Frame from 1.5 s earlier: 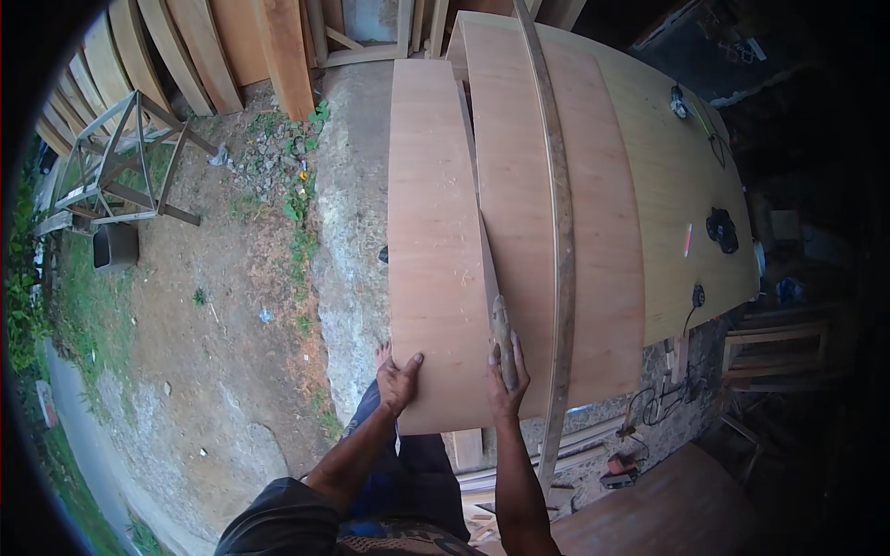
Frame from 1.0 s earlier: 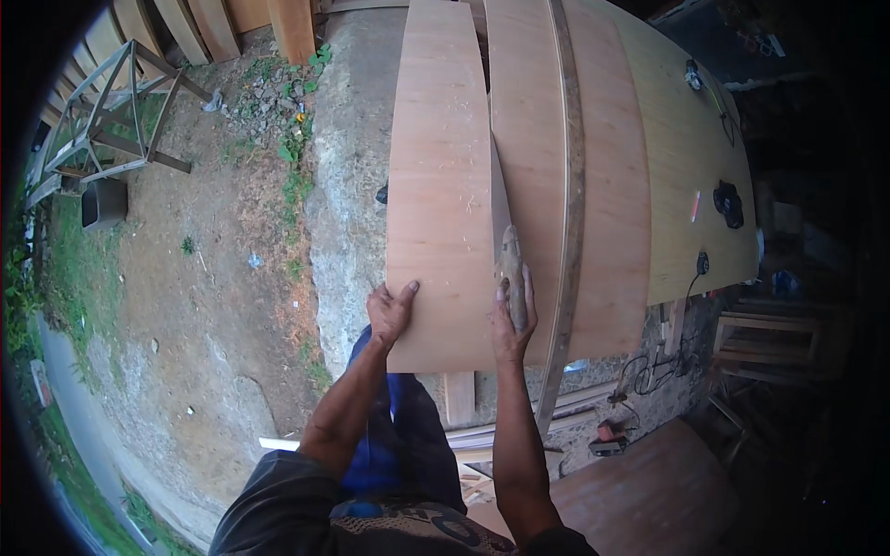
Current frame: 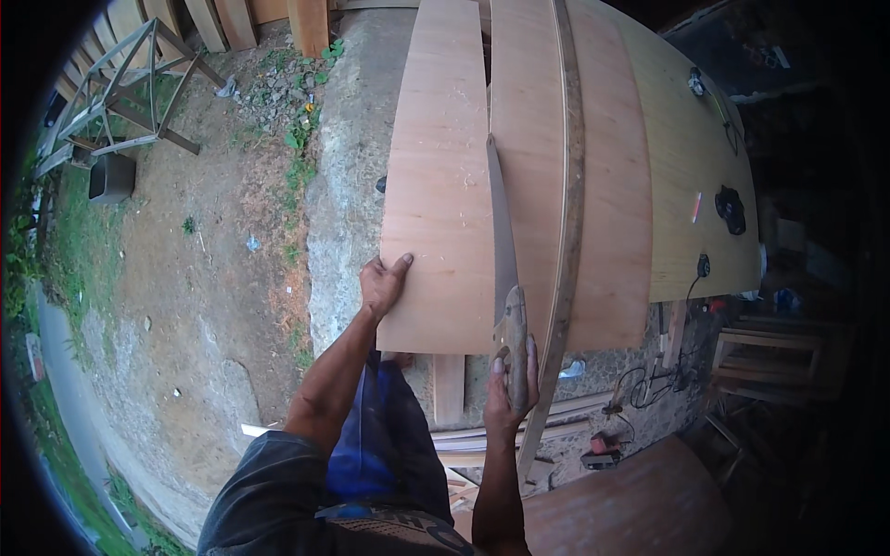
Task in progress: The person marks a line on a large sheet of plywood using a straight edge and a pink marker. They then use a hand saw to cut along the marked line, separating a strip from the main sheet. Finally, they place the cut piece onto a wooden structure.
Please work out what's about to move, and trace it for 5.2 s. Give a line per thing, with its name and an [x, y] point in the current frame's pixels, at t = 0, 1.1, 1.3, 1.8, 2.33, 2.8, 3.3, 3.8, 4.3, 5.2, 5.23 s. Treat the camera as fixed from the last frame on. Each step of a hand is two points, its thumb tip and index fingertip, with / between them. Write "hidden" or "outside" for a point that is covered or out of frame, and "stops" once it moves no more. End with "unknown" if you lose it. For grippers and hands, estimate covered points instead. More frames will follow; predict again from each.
hand saw with wooden handle: [508, 275] [495, 308] [503, 263] [506, 238] [504, 231] [502, 238] [495, 258] [494, 293] [487, 323] [481, 320] [479, 336]
left hand: [407, 259]/[398, 261] [407, 250]/[399, 255] [412, 247]/[402, 252] [412, 242]/[401, 246] [410, 231]/[397, 238] [412, 225]/[401, 232] [408, 220]/[398, 229] [409, 214]/[400, 225] [408, 215]/[397, 223] stops
right hand: [498, 366]/[527, 342] [488, 387]/[514, 360] [495, 328]/[521, 303] [498, 311]/[521, 289] [495, 292]/[518, 272] [490, 315]/[515, 294] [487, 332]/[515, 307] [484, 372]/[509, 349] [474, 410]/[500, 385] [465, 407]/[492, 386] [461, 432]/[487, 410]

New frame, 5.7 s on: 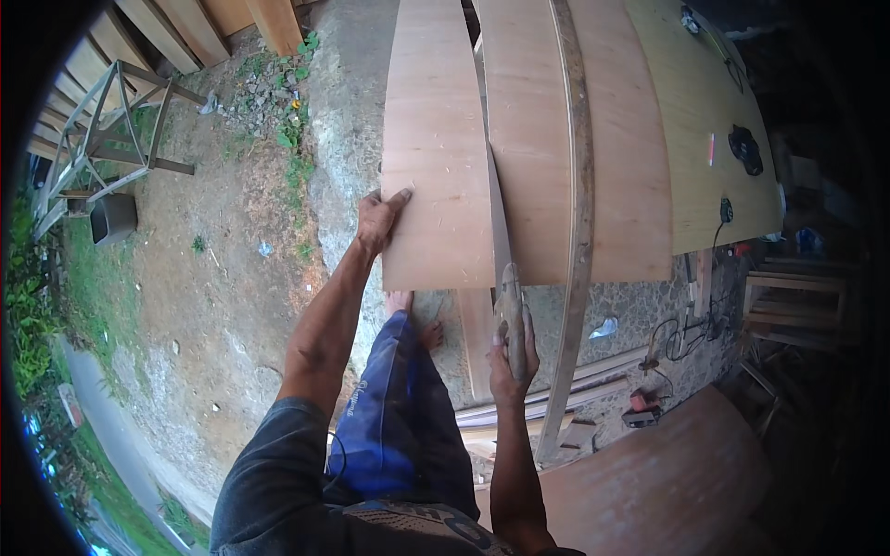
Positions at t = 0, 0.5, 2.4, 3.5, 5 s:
hand saw with wooden handle: [503, 260] [506, 259] [511, 329] [515, 338] [509, 333]
narrow plywood strip: [435, 136] [433, 155] [436, 148] [431, 158] [430, 161]
left hand: [405, 190]/[403, 195] [396, 274]/[411, 262] [455, 216]/[450, 204] [451, 237]/[443, 223] [454, 236]/[447, 224]
right hand: [496, 337]/[525, 310] [500, 336]/[528, 308] [498, 426]/[525, 403] [510, 430]/[530, 408] [506, 420]/[527, 395]

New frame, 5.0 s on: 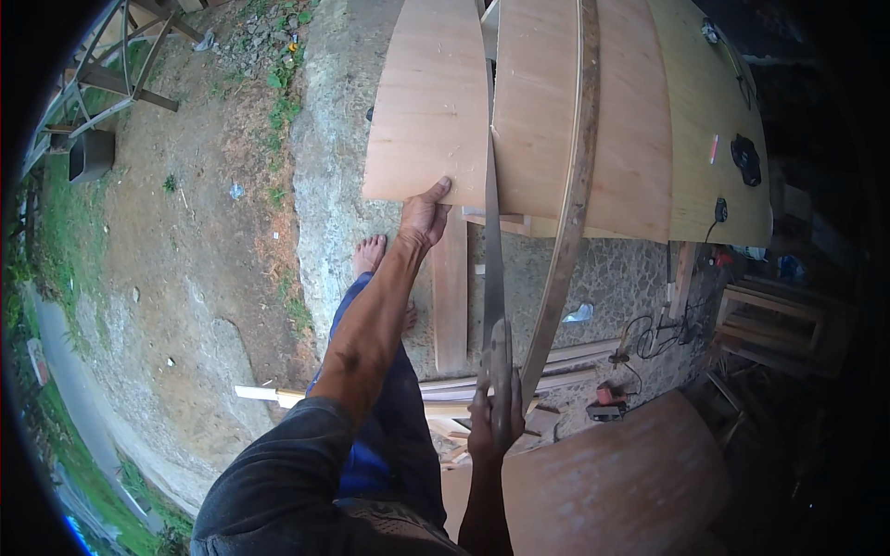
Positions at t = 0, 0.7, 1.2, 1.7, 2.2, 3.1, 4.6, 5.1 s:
hand saw with wooden handle: [495, 289] [500, 257] [495, 283] [494, 290] [473, 337] [647, 125] [644, 109] [644, 109]
narrow plywood strip: [432, 97] [433, 94] [434, 96] [433, 98] [414, 92] [254, 19] hidden hidden
left hand: [445, 179]/[438, 167] [449, 176]/[441, 164] [446, 177]/[438, 165] [448, 177]/[439, 164] [394, 179]/[391, 170] [140, 93]/[145, 94] unknown
right hand: [482, 389]/[509, 362] [483, 346]/[514, 322] [478, 379]/[509, 355] [478, 390]/[508, 367] [471, 423]/[493, 398] [588, 220]/[597, 177] [557, 113]/[578, 104] [476, 29]/[501, 21]

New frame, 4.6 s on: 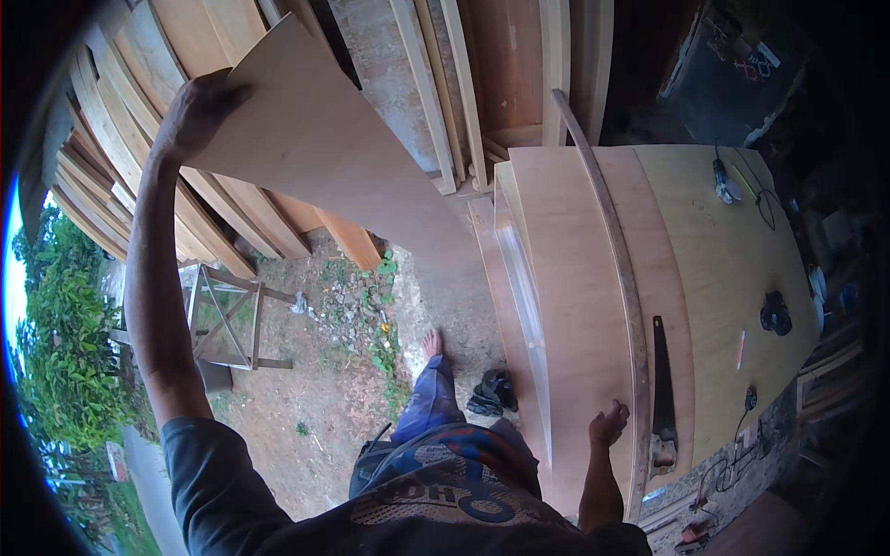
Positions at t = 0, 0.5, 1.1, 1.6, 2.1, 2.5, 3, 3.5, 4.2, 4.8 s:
narrow plywood strip: [334, 153] [375, 73] [442, 92] stops
wide plywood panel: [598, 313] [598, 313] [599, 317] [593, 319] [623, 303] [656, 299] [574, 262] [517, 287] [516, 356] [514, 327]
long wooden straight edge: [633, 313] [633, 313] [633, 313] [633, 313] [650, 327] [649, 291] [651, 316] stops
left hand: [245, 92]/[243, 89] [343, 19]/[345, 14] outside [454, 119]/[460, 108] [533, 127]/[550, 117] [567, 68]/[574, 67] [530, 55]/[543, 56] [492, 79]/[502, 79] [485, 206]/[493, 208] [486, 206]/[499, 204]
right hand: [600, 417]/[615, 402] [532, 376]/[549, 362] [529, 349]/[547, 358] [539, 345]/[549, 362] [618, 341]/[620, 346] [673, 315]/[665, 379] [627, 377]/[618, 421] [581, 463]/[573, 476] [535, 415]/[534, 439] [554, 403]/[548, 407]

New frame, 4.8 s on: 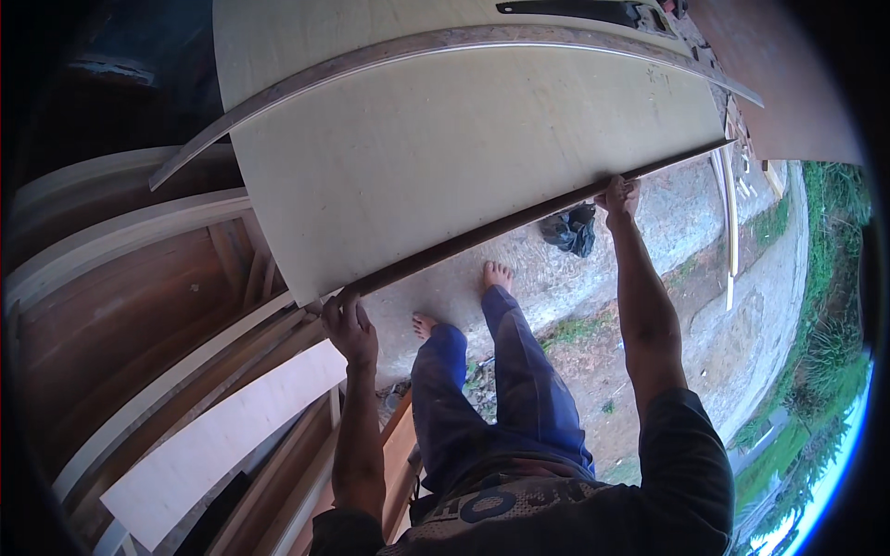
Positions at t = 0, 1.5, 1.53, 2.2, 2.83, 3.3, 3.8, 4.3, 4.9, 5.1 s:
wide plywood panel: [508, 225] [411, 242] [409, 242] [403, 227] [399, 227] [404, 220] [403, 223] stops
left hand: [358, 306]/[352, 288] [351, 269]/[320, 279] [352, 268]/[322, 276] [359, 263]/[349, 253] [356, 258]/[346, 256] [364, 251]/[357, 248] [359, 258]/[361, 245] [352, 262]/[350, 255] [360, 254]/[360, 253] [360, 254]/[358, 254]
right hand: [613, 170]/[614, 177] [537, 191]/[537, 184] [533, 193]/[533, 187] [494, 206]/[511, 199] [485, 201]/[489, 198] [486, 198]/[488, 196] [488, 200]/[496, 196] stops

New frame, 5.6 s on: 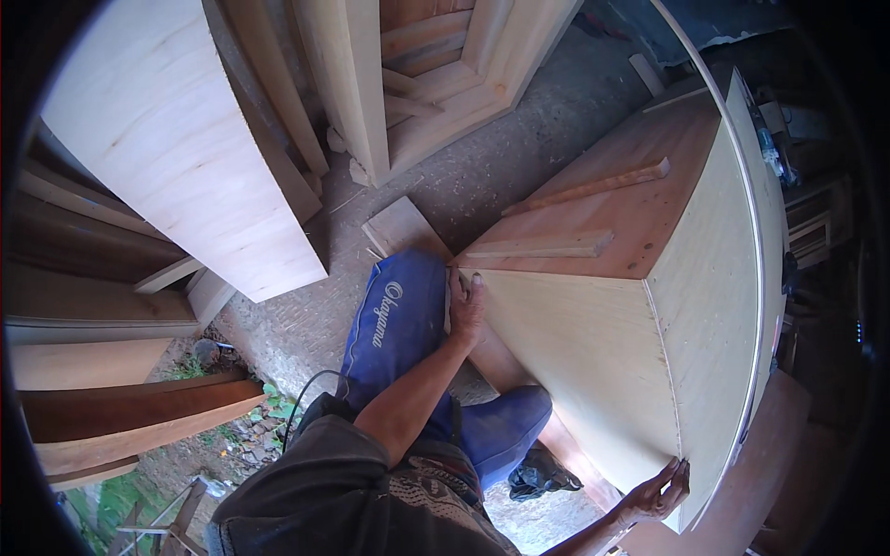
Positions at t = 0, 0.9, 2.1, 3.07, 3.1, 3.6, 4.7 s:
left hand: [477, 277]/[459, 265] [476, 277]/[459, 265] [464, 271]/[461, 264] [467, 278]/[457, 265] [466, 278]/[456, 265] [471, 283]/[457, 269] [451, 267]/[453, 265]

